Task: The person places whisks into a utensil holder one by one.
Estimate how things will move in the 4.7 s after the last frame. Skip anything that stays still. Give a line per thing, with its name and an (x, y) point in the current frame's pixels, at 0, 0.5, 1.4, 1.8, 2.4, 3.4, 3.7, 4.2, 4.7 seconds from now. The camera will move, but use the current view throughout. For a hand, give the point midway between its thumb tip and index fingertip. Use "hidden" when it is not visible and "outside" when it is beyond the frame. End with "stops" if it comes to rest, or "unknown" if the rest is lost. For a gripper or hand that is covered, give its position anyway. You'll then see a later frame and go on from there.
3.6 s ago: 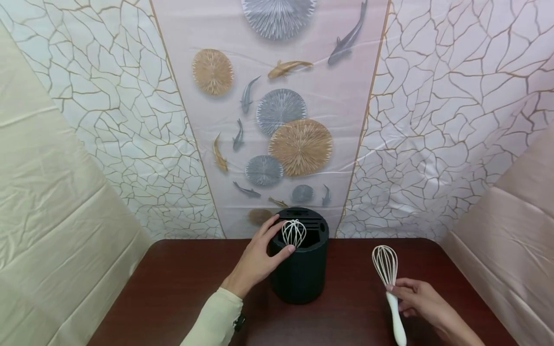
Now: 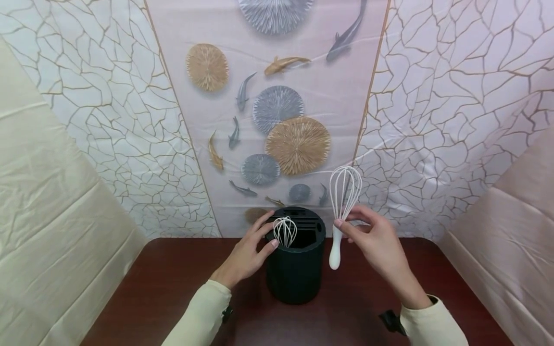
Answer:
white balloon whisk with white handle: (340, 217) (328, 206) (316, 221) (315, 225) (311, 232) (305, 231) (308, 234) (305, 236) (304, 236)
right hand: (340, 216) (329, 206) (320, 216) (320, 219) (318, 225) (311, 222) (312, 223) (307, 228) (307, 228)

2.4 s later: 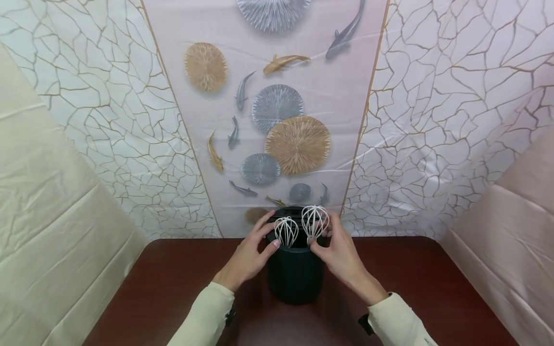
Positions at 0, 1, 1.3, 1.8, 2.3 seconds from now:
right hand: (319, 225) (312, 221) (313, 223) (308, 228) (308, 227)

